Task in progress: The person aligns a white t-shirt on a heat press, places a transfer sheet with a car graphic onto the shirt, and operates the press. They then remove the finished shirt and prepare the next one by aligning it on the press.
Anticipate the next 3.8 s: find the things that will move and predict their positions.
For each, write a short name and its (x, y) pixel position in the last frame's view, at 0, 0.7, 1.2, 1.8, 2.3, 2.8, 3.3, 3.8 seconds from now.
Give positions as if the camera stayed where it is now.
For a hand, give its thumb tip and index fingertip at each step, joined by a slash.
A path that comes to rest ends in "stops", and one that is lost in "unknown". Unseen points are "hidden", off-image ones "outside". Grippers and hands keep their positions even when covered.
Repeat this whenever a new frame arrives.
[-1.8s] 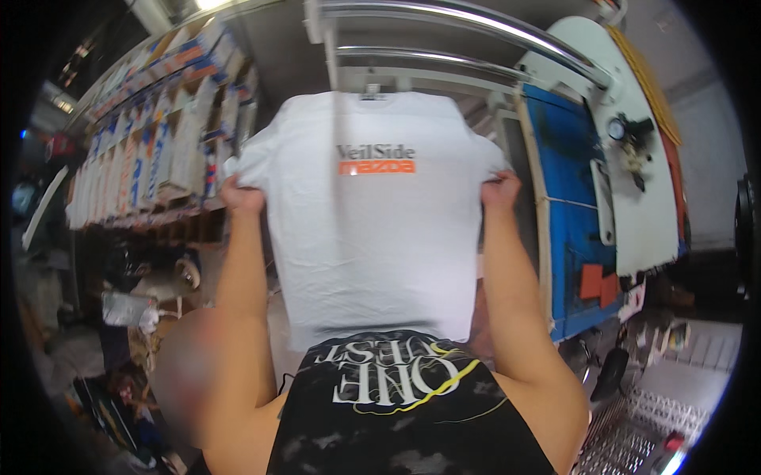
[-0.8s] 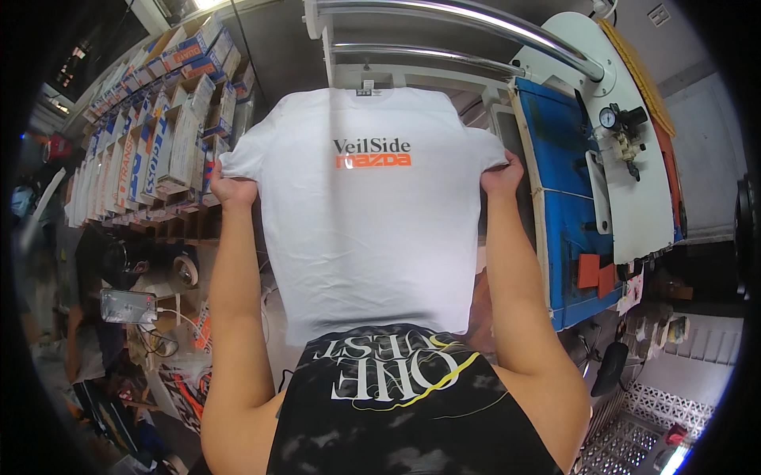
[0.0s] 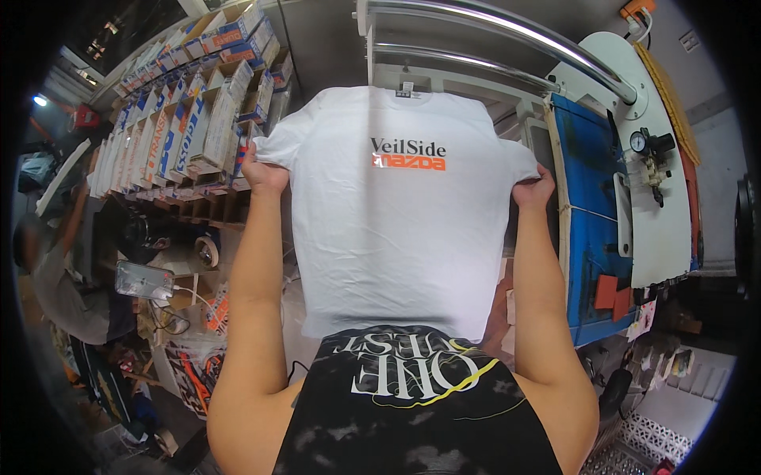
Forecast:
white t-shirt with VeilSide Mazda logo: (402, 210) (404, 210) (401, 208) (404, 214) (399, 317) stops
sliding heat press head with blue plate: (616, 214) (616, 214) (616, 214) (593, 204) (500, 226) (412, 220) (432, 252) (432, 252)
left hand: (252, 141)/(267, 129) (276, 146)/(284, 149) (291, 255)/(300, 259) (311, 259)/(307, 246) (300, 282)/(297, 276) (321, 341)/(319, 337) (363, 420)/(364, 416) outside
right hand: (538, 165)/(529, 153) (520, 168)/(515, 177) (644, 284)/(645, 288) (610, 268)/(630, 275) (501, 299)/(595, 287) (448, 312)/(522, 295) (347, 450)/(345, 452) outside

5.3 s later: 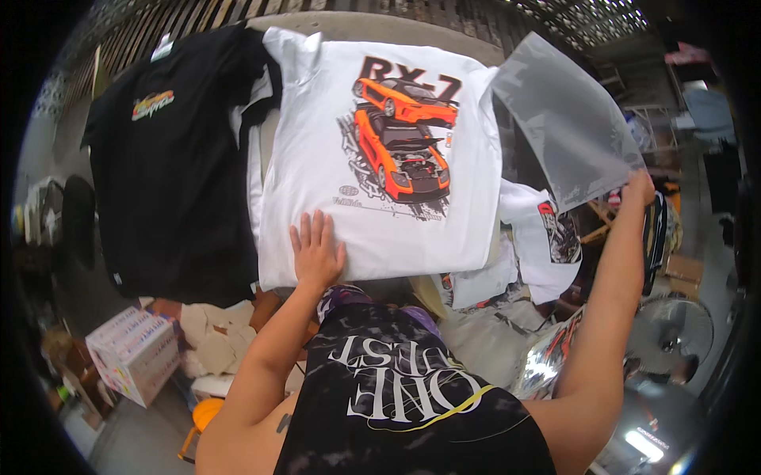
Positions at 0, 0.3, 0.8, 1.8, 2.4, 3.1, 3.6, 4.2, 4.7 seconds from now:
white t-shirt with orange RX-7 car print: (383, 160) (385, 159) (370, 140) (487, 409) (351, 472) outside outside outside outside
large clear transfer film: (568, 119) (553, 273) (444, 363) (470, 372) stops
left hand: (340, 245)/(326, 216) (290, 121)/(276, 103) (340, 49)/(329, 52) (460, 434)/(460, 423) (415, 432)/(425, 437) outside (411, 467)/(414, 463) (308, 465)/(313, 474) (317, 464)/(320, 474)
right hand: (625, 165)/(624, 164) (550, 338)/(556, 333) (391, 413)/(392, 410) (465, 391)/(502, 390) outside unknown

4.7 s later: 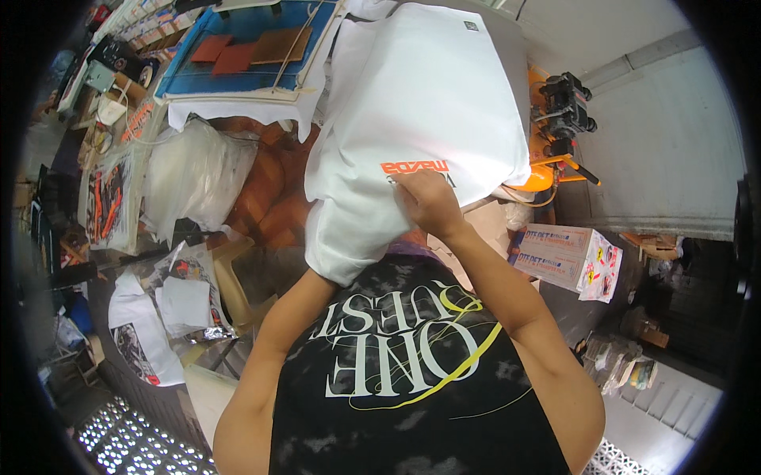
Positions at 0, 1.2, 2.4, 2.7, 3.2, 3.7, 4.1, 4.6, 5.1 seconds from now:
white t-shirt with orange RX-7 car print: (416, 125) (359, 71) stops
sliding heat press head with blue plate: (250, 36) (250, 36) (250, 36) (250, 36) outside outside outside (458, 16) (458, 16)
small clear label film: (471, 26) (463, 40) (458, 40) (457, 40) (490, 46) hidden hidden hidden hidden
left hand: (390, 221)/(396, 196) (303, 299)/(305, 301) (206, 45)/(200, 37) (214, 22)/(207, 18) (184, 30)/(185, 7) (206, 27)/(193, 18) (322, 22)/outside (214, 136)/(219, 133) (177, 188)/(179, 196)
right hand: (400, 192)/(396, 175) (462, 40)/(468, 41) (466, 36)/(462, 30) (467, 36)/(462, 32) (495, 27)/(492, 20) (494, 55)/(483, 48) (422, 60)/(403, 38) (211, 81)/(203, 64) (437, 5)/outside

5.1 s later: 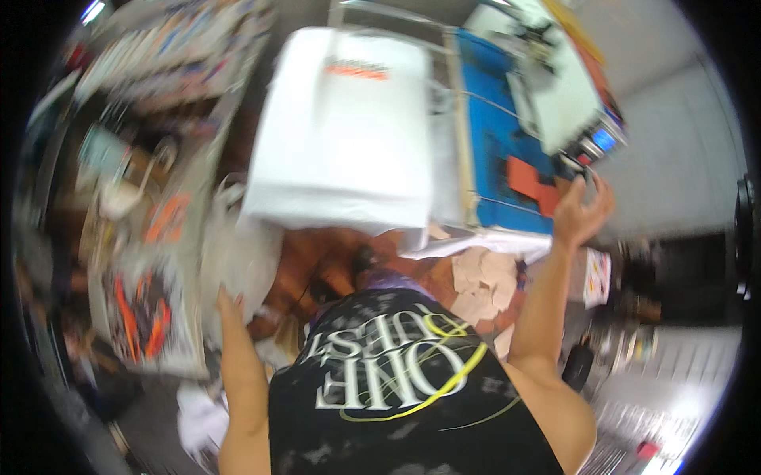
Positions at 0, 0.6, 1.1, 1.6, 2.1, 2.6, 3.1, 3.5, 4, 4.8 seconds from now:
white t-shirt with VeilSide Mazda logo: (347, 133) (347, 133) (334, 130) (345, 138) outside (356, 107) (353, 124) (361, 103) (365, 105) (389, 112)
left hand: (224, 284)/(222, 289) (223, 226)/(227, 225) (229, 211)/(238, 214) (218, 255)/(219, 256) outside (248, 128)/(241, 119) (294, 47)/(287, 48) (308, 19)/(303, 21) (355, 51)/(354, 48) (425, 53)/(428, 54)
right hand: (578, 178)/(591, 173) (616, 162)/(618, 165) (601, 165)/(606, 166) (438, 250)/(431, 251) (591, 54)/(576, 41) (471, 137)/(473, 138) (420, 83)/(416, 89) (454, 47)/(455, 53) (437, 129)/(440, 138) (440, 179)/(435, 181)

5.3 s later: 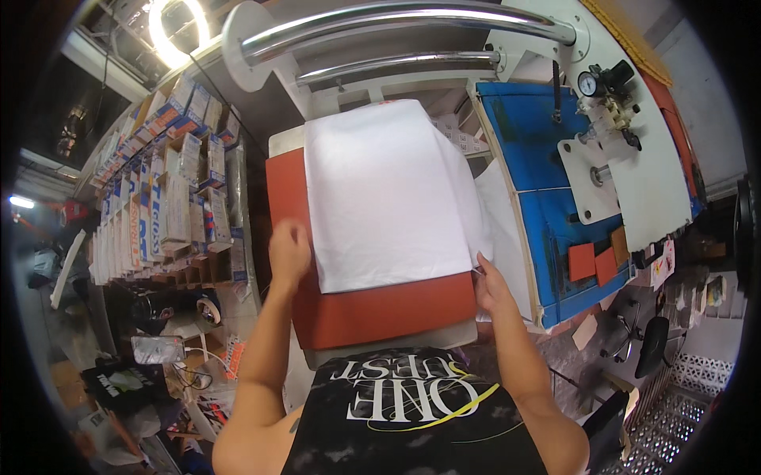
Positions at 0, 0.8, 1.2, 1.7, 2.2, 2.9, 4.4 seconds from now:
white t-shirt with VeilSide Mazda logo: (386, 199) (384, 198) (387, 196) (383, 188) (374, 195) (384, 213) (225, 398)
left hand: (307, 225)/(301, 220) (331, 279)/(322, 276) (304, 136)/(301, 133) (330, 119)/(328, 115) (338, 259)/(340, 232) (334, 274)/(331, 278) outside
right hand: (478, 254)/(466, 262) (487, 246)/(492, 245) (442, 125)/(446, 131) (412, 109)/(420, 101) (475, 206)/(480, 217) (489, 229)/(485, 225) (388, 299)/(386, 265)

